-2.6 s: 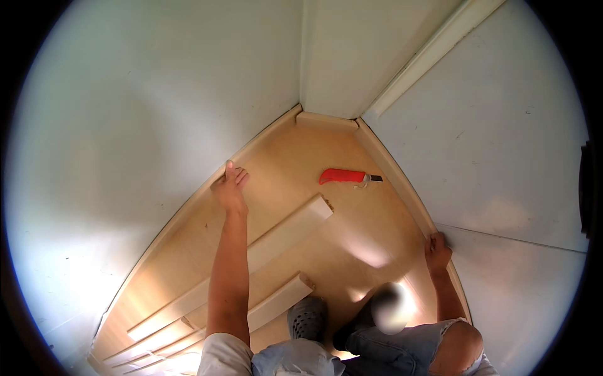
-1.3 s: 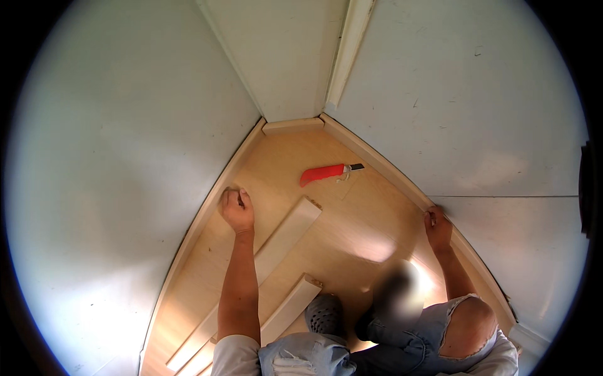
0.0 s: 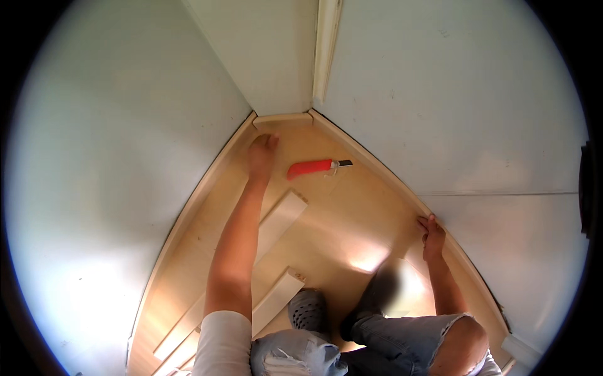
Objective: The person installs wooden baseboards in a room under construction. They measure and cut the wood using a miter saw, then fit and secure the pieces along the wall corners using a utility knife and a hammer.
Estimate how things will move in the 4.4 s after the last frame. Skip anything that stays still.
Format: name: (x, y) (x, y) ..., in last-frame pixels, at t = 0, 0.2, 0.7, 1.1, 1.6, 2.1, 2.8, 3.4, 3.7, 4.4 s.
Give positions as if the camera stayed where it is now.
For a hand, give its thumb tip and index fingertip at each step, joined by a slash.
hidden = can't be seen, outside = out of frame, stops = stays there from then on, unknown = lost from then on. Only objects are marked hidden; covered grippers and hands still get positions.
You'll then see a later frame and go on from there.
left hand: (272, 136)/(269, 143) (280, 118)/(282, 128) (286, 117)/(285, 130) (291, 125)/(291, 128) (290, 125)/(288, 122) (295, 117)/(292, 120) (304, 121)/(289, 122) (298, 120)/(268, 126) (290, 119)/(259, 126) (296, 117)/(262, 121)

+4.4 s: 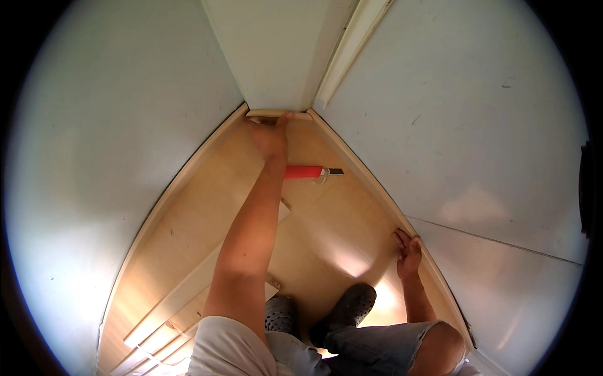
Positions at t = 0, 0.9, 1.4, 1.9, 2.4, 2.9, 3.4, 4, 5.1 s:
left hand: (293, 115)/(254, 113) (290, 112)/(277, 126) (294, 109)/(286, 120) (302, 108)/(296, 116) (298, 106)/(295, 119) (295, 110)/(263, 118) (296, 113)/(257, 118) (297, 111)/(249, 119) (286, 112)/(249, 116)
right hand: (420, 236)/(403, 231) (416, 235)/(401, 231) (421, 233)/(405, 230) (422, 232)/(404, 234) (420, 235)/(403, 237) (411, 241)/(399, 245) (409, 242)/(399, 248) (403, 248)/(394, 253) (393, 275)/(382, 280)

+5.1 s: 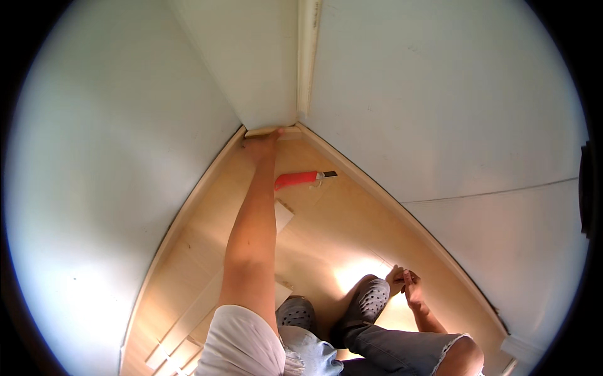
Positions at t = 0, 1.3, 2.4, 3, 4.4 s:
short wooden baseboard piece: (273, 133) (261, 132) (245, 201) (248, 359) outside
long wooden baseboard plank: (213, 291) (213, 291) (213, 291) (213, 291) outside
left hand: (281, 132)/(251, 140) (270, 138)/(264, 137) (231, 212)/(231, 200) (267, 361)/(250, 364) outside
right hand: (407, 270)/(398, 278) (441, 250)/(435, 252) (408, 260)/(404, 259) (297, 253)/(292, 243) unknown

